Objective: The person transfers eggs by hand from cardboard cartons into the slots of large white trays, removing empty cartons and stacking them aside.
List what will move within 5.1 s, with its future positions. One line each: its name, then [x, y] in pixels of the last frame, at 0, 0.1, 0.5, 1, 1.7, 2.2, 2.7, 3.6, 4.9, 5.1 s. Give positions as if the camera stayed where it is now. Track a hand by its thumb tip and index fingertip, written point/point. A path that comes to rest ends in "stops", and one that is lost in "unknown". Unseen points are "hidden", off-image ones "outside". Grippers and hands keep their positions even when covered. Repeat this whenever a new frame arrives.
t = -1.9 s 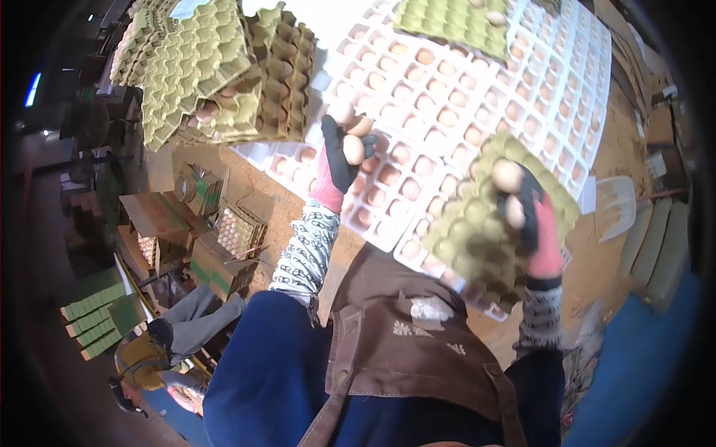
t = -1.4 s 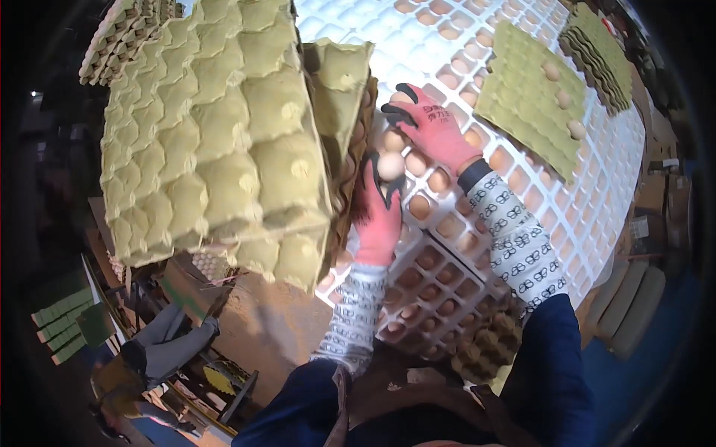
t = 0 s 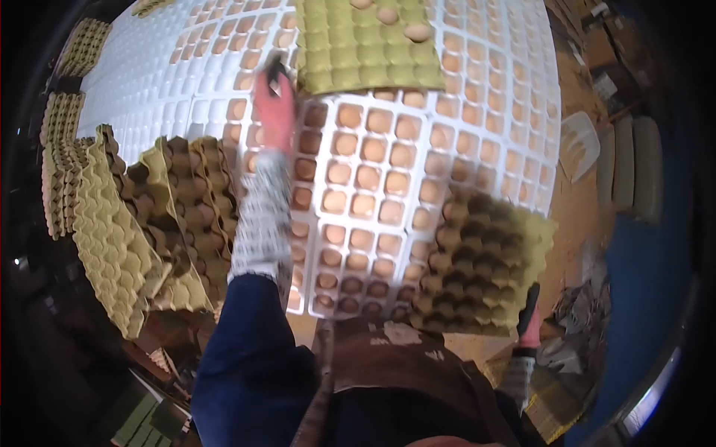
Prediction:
green cardboard egg carton: [483, 264] [480, 263] [467, 254] [371, 206] [93, 264] [120, 254] [564, 105] [534, 118] stops
empty green cardboard egg carton: [112, 235] [112, 235] [112, 235] [112, 235] [112, 235] [151, 287] [530, 132] hidden hidden hidden
partly filled green egg carton: [168, 240] [168, 240] [168, 240] [168, 240] [168, 240] [168, 240] [168, 240] [330, 246] [343, 190] [343, 190]
handful of brown eggs: hidden hidden hidden hidden hidden hidden hidden hidden [130, 189] [104, 197]
handful of brown eggs: hidden hidden hidden hidden hidden hidden hidden hidden [131, 183] [115, 164]
left hand: [289, 80]/[284, 68] [372, 188]/[364, 166] [415, 280]/[392, 241] [305, 236]/[276, 215] [46, 263]/[32, 246] [108, 322]/[98, 300] [86, 269]/[87, 250] [243, 228]/[251, 190] [136, 221]/[132, 194] [91, 201]/[104, 181]
right hand: [526, 304]/[533, 286] [522, 299]/[524, 284] [507, 283]/[513, 268] [431, 236]/[441, 214] [151, 354]/[148, 323] [130, 267]/[135, 232] [564, 267]/[580, 245] [422, 317]/[445, 285] [130, 183]/[128, 162] [115, 186]/[118, 155]

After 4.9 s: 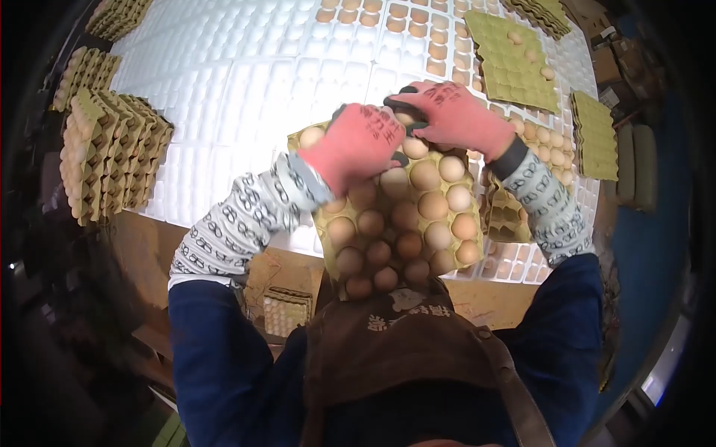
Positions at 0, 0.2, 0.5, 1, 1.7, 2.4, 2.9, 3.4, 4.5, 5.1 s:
green cardboard egg carton: [392, 207] [392, 207] [392, 207] [392, 207] [392, 207] [392, 207] [392, 207] [392, 207] [392, 207] [389, 193]
stack of egg cartons with yellow carton: hidden hidden hidden [369, 133] hidden hidden hidden hidden hidden [389, 202]
handful of brown eggs: [364, 129] [342, 122] [339, 105] [359, 26] [340, 20] hidden hidden hidden hidden hidden
handful of brown eggs: [406, 117] [447, 86] [414, 119] [406, 35] [412, 36] hidden hidden hidden hidden hidden
handful of brown eggs: hidden hidden hidden hidden hidden [400, 153] [347, 152] [292, 47] [310, 38] hidden
handful of brown eggs: hidden hidden hidden hidden hidden [473, 177] [447, 198] [412, 40] [401, 70] [411, 86]
left hand: [393, 168]/[382, 134] [332, 117]/[341, 101] [338, 141]/[344, 107] [348, 13]/[359, 17] [324, 15]/[329, 2] [427, 169]/[422, 151] [355, 157]/[359, 119] [297, 54]/[312, 41] [300, 39]/[304, 26] [320, 200]/[329, 183]
right hand: [423, 117]/[403, 93] [450, 110]/[432, 78] [429, 137]/[420, 108] [403, 38]/[410, 30] [431, 53]/[428, 33] [484, 167]/[478, 147] [454, 213]/[442, 186] [430, 46]/[425, 49] [423, 87]/[410, 68] [452, 197]/[463, 156]

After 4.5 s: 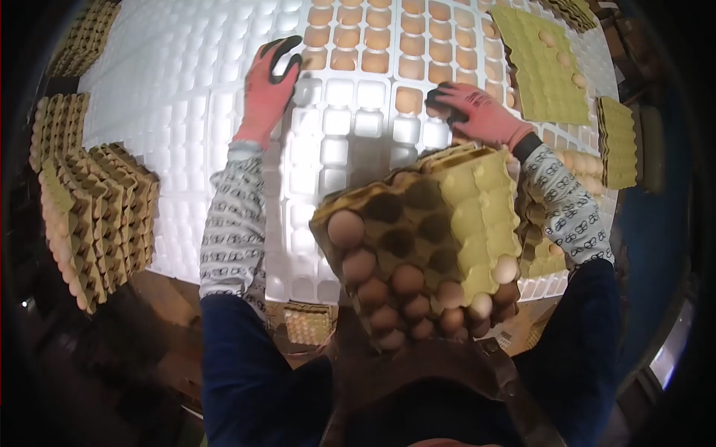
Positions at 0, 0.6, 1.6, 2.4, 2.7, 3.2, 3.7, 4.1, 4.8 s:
green cardboard egg carton: [423, 244] [423, 248] [193, 239] [198, 229] stops
stack of egg cartons with yellow carton: hidden [420, 249] [205, 241] hidden hidden [266, 224] stops
handful of brown eggs: [436, 103] [453, 130] hidden hidden hidden hidden hidden hidden hidden
handful of brown eggs: hidden [362, 265] [362, 265] [139, 222] [135, 195] [358, 121] [333, 112] [339, 109] [339, 109]
handful of brown eggs: hidden hidden hidden [139, 232] [149, 237] [431, 137] [389, 100] [372, 110] [372, 110]
left hand: [295, 64]/[296, 44] [353, 277]/[358, 252] [136, 258]/[128, 232] [124, 261]/[109, 229] [130, 230]/[114, 200] [350, 119]/[362, 113] [338, 103]/[325, 89] [242, 81]/[241, 31] [159, 293]/[152, 267]
right hand: [457, 116]/[441, 91] [492, 254]/[504, 204] [232, 274]/[212, 231] [150, 244]/[138, 217] [154, 247]/[153, 210] [431, 149]/[444, 131] [393, 107]/[391, 82] [367, 107]/[365, 77] [182, 305]/[169, 273]

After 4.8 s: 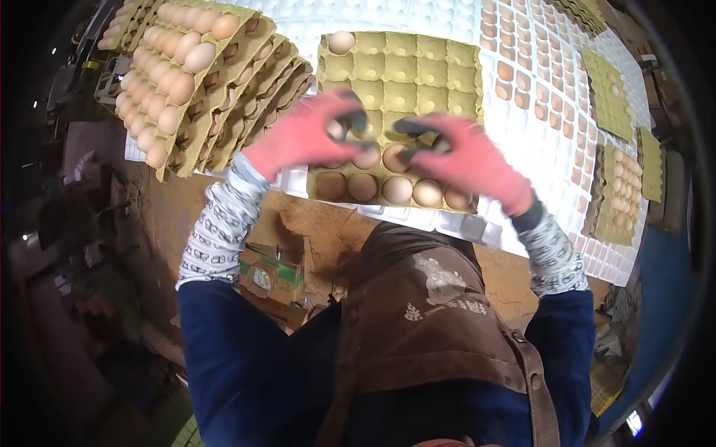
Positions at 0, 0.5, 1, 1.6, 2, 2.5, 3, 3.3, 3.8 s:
handful of brown eggs: [347, 136] [318, 127] [474, 142] [524, 118] hidden hidden hidden hidden hidden
handful of brown eggs: [414, 154] [466, 151] [568, 171] [563, 138] hidden hidden hidden hidden hidden
handful of brown eggs: hidden hidden hidden hidden hidden [330, 183] [307, 109] [334, 40] [519, 151]
handful of brown eggs: hidden hidden hidden hidden hidden [469, 190] [472, 166] [407, 164] [508, 127]
left hand: [354, 148]/[356, 119] [312, 157]/[321, 115] [472, 125]/[483, 118] [523, 118]/[520, 103] [542, 155]/[549, 137] [321, 208]/[322, 161] [323, 131]/[323, 83] [332, 45]/[340, 16] [513, 131]/[520, 133]
right hand: [425, 153]/[413, 118] [477, 180]/[471, 147] [578, 167]/[564, 163] [559, 156]/[561, 139] [535, 149]/[538, 131] [487, 197]/[478, 162] [459, 190]/[448, 140] [417, 196]/[409, 164] [510, 142]/[515, 119]

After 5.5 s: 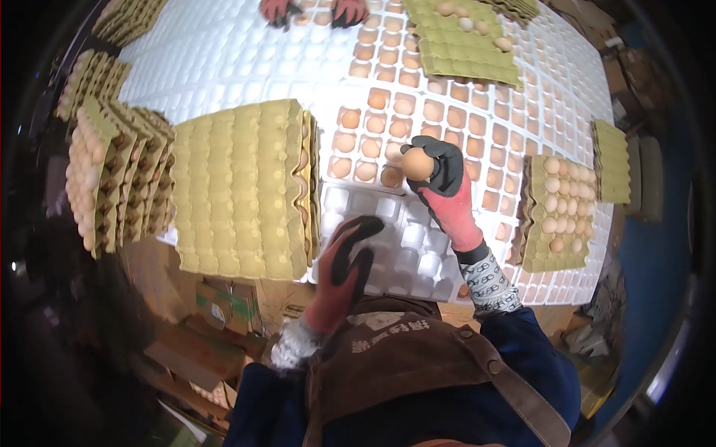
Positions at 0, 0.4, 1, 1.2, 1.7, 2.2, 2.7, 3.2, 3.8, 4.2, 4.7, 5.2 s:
green cardboard egg carton: [241, 190] [251, 187] [465, 158] [616, 167] [648, 191] [614, 165] [616, 156] [613, 162] stops
brown egg: [417, 164] [460, 83] [488, 40] [488, 40] [488, 40] [488, 40] [488, 40] [488, 40] hidden hidden hidden hidden
brown egg: hidden hidden hidden hidden [560, 164] [386, 164] [364, 120] hidden hidden hidden hidden hidden
handful of brown eggs: hidden hidden hidden hidden hidden hidden hidden [240, 138] [228, 158] [262, 153] [418, 218] [442, 222]
handful of brown eggs: hidden hidden hidden hidden hidden hidden hidden [290, 132] [266, 119] [301, 150] [458, 193] hidden
left hand: [364, 252]/[367, 220] [176, 231]/[164, 214] [343, 211]/[336, 166] [460, 247]/[470, 216] [555, 176]/[560, 156] [386, 167]/[376, 153] [364, 124]/[364, 103] [233, 147]/[247, 113] [227, 173]/[232, 143] [256, 172]/[261, 143] [417, 207]/[420, 207] [439, 232]/[442, 214]
right hand: [413, 187]/[425, 150] [449, 90]/[445, 88] [526, 231]/[542, 205] [622, 226]/[625, 221] [625, 200]/[634, 195] [604, 182]/[620, 177] [609, 142]/[620, 139] [295, 140]/[284, 103] [279, 124]/[273, 98] [312, 165]/[315, 142] [458, 198]/[468, 179] [456, 238]/[463, 217]

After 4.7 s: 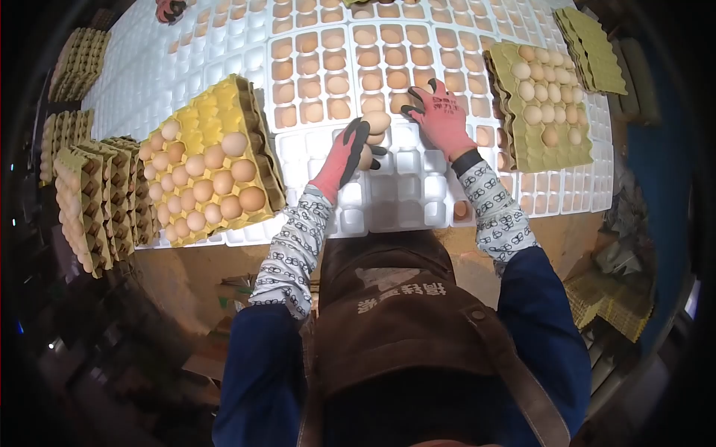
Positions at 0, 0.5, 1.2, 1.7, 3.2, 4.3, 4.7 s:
handful of brown eggs: [371, 136] [403, 136] hidden hidden hidden hidden hidden
handful of brown eggs: hidden hidden [205, 159] [165, 171] [376, 166] hidden hidden
handful of brown eggs: hidden hidden [232, 131] [248, 163] [407, 167] hidden hidden
handful of brown eggs: hidden hidden hidden hidden hidden [159, 188] [236, 195]
handful of brown eggs: hidden hidden hidden hidden hidden [204, 203] [413, 194]
left hand: [362, 123]/[373, 126] [403, 148]/[400, 127] [196, 172]/[192, 143] [161, 185]/[166, 157] [371, 224]/[371, 205] [170, 197]/[158, 171] [220, 181]/[243, 174]
right hand: [415, 108]/[421, 87] [430, 153]/[429, 128] [234, 134]/[223, 112] [242, 185]/[234, 147] [414, 192]/[415, 164] [220, 221]/[204, 201] [428, 193]/[417, 178]

